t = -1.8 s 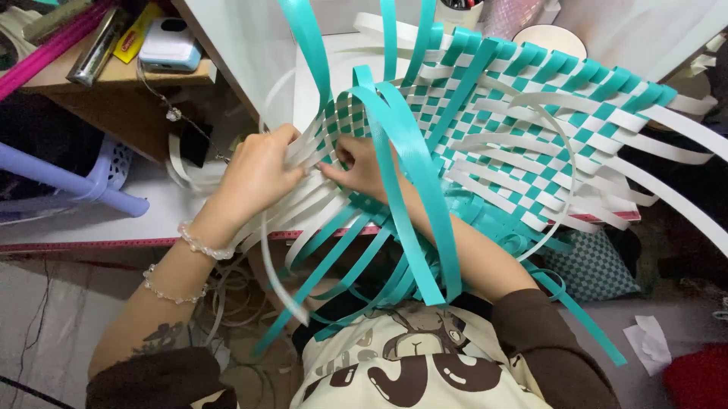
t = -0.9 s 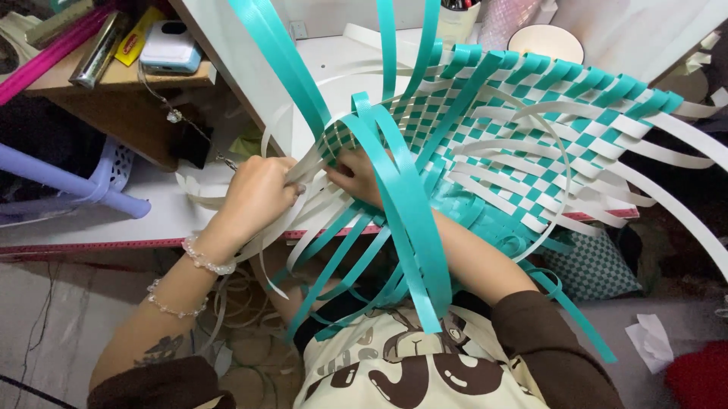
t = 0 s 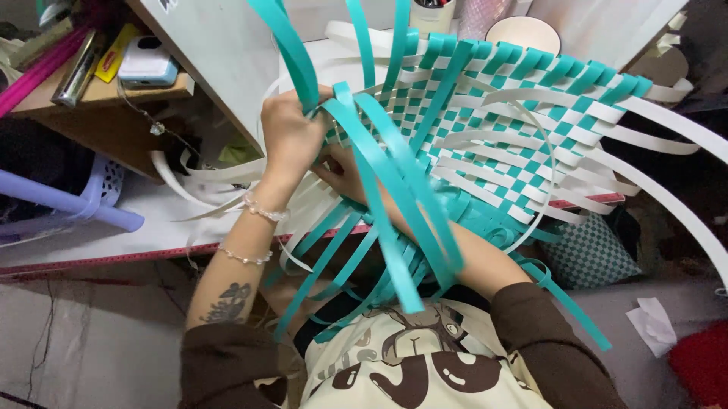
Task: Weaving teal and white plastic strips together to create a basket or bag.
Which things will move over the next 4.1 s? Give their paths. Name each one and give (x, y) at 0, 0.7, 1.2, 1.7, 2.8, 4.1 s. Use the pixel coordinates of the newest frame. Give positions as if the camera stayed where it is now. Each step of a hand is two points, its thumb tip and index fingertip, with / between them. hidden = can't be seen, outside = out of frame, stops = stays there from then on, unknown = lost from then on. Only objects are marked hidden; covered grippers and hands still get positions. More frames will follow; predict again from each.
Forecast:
teal and white woven basket: (453, 159) (434, 166) (430, 165) (431, 160) (432, 162) (442, 167)
left hand: (327, 112)/(341, 90) (328, 107)/(333, 106) (330, 104)/(333, 108) (332, 97)/(325, 106) (344, 82)/(331, 94) (324, 89)/(325, 96)
right hand: (309, 162)/(316, 159) (411, 89)/(408, 73) (408, 84)/(418, 84) (400, 93)/(411, 83) (396, 67)/(417, 78) (373, 74)/(388, 70)

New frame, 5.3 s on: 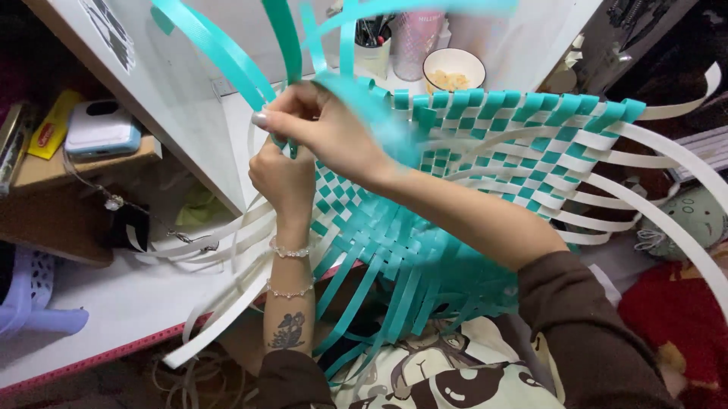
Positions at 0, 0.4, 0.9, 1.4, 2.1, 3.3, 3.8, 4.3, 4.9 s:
teal and white woven basket: (430, 199) (425, 186) (425, 196) (427, 186) (419, 189) (421, 194) (428, 193) (429, 194) (435, 197)
left hand: (290, 140)/(293, 163) (300, 140)/(297, 144) (297, 137)/(295, 144) (304, 134)/(296, 144) (299, 136)/(301, 140) (320, 152)/(328, 133) (334, 164)/(334, 159) (335, 164)/(336, 158) (332, 164)/(348, 131)
right hand: (256, 118)/(258, 126) (359, 153)/(359, 134) (355, 178)/(342, 177) (312, 295)/(275, 291) (333, 125)/(320, 111) (336, 103)/(342, 104) (343, 92)/(341, 90) (358, 109)/(343, 110) (348, 133)/(347, 117)

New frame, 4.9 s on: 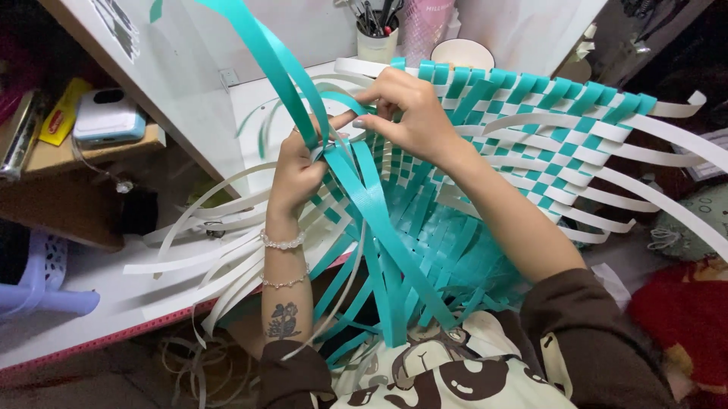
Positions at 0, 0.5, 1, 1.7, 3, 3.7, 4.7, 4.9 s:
left hand: (338, 150)/(355, 116) (338, 153)/(348, 139) (339, 154)/(343, 147) (327, 166)/(358, 122) (331, 148)/(341, 136) (336, 141)/(340, 137) (328, 136)/(329, 131) (328, 137)/(328, 130)
right hand: (355, 119)/(354, 102) (348, 109)/(340, 86) (349, 97)/(371, 105) (361, 78)/(372, 63) (365, 97)/(344, 83) (372, 120)/(355, 111) (356, 100)/(368, 97) (352, 110)/(357, 116)

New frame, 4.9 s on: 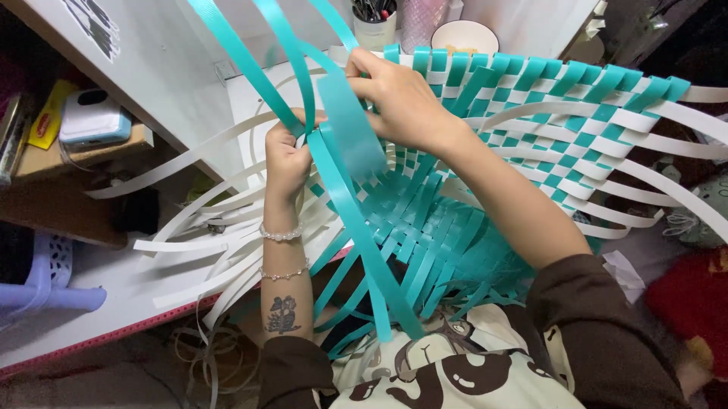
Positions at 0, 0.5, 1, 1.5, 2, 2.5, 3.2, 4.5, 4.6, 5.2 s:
teal and white woven basket: (441, 173) (442, 173) (455, 185) (479, 161) (449, 153) (449, 156) (453, 169) (458, 165) stops
left hand: (327, 129)/(326, 122) (323, 132)/(325, 122) (387, 114)/(385, 103) (643, 137)/(650, 127) (454, 204)/(454, 198) (408, 233)/(406, 228) (319, 118)/(312, 116) (301, 106)/(297, 105) (296, 110)/(292, 113) (320, 118)/(317, 105)
right hand: (350, 101)/(356, 106) (344, 107)/(358, 101) (347, 128)/(355, 134) (334, 124)/(330, 113) (323, 104)/(297, 100) (320, 106)/(300, 89) (340, 95)/(316, 90) (324, 104)/(319, 103) (327, 117)/(321, 119) (313, 120)/(306, 106)

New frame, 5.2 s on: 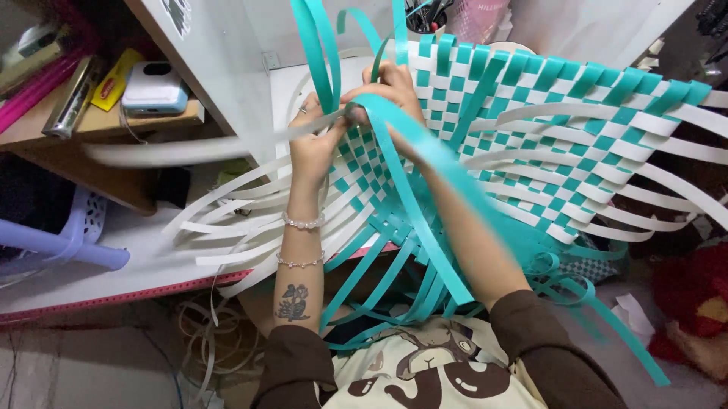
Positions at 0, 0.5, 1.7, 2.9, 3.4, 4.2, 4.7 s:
left hand: (350, 111)/(350, 99) (334, 107)/(338, 111) (345, 109)/(339, 118) (311, 144)/(307, 151) (333, 117)/(320, 130) (348, 119)/(332, 113) (303, 127)/(291, 95)
right hand: (344, 112)/(340, 98) (353, 89)/(355, 95) (364, 93)/(368, 93) (358, 84)/(362, 87) (360, 84)/(362, 86) (376, 84)/(377, 90) (384, 87)/(373, 85)

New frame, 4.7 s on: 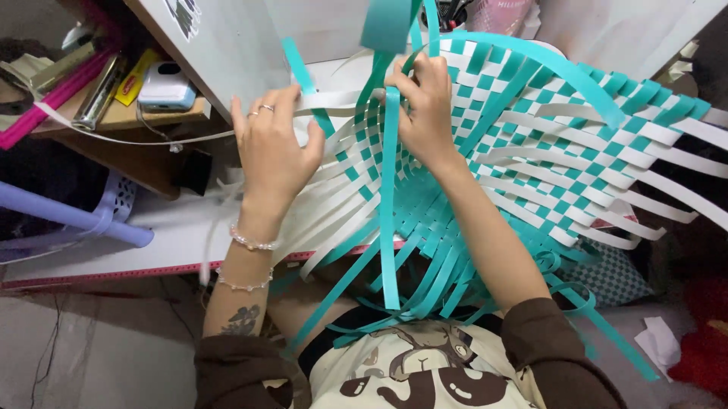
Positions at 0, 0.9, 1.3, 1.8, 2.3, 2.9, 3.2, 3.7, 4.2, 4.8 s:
teal and white woven basket: (483, 165) (487, 165) (486, 166) (484, 170) (484, 165) (482, 166) (480, 168) (479, 173) (467, 164) (451, 159)
left hand: (310, 122)/(300, 91) (348, 124)/(367, 79) (347, 146)/(363, 73) (317, 128)/(357, 73) (307, 149)/(357, 93) (315, 145)/(344, 123) (361, 128)/(345, 120) (390, 91)/(366, 97) (385, 68)/(376, 67) (392, 58)/(400, 50)
right hand: (393, 84)/(382, 82) (391, 102)/(393, 73) (388, 117)/(410, 83) (335, 144)/(357, 158) (340, 140)/(354, 158) (368, 119)/(422, 41) (364, 108)/(377, 91) (364, 88)/(384, 31) outside (429, 26)/(415, 13)

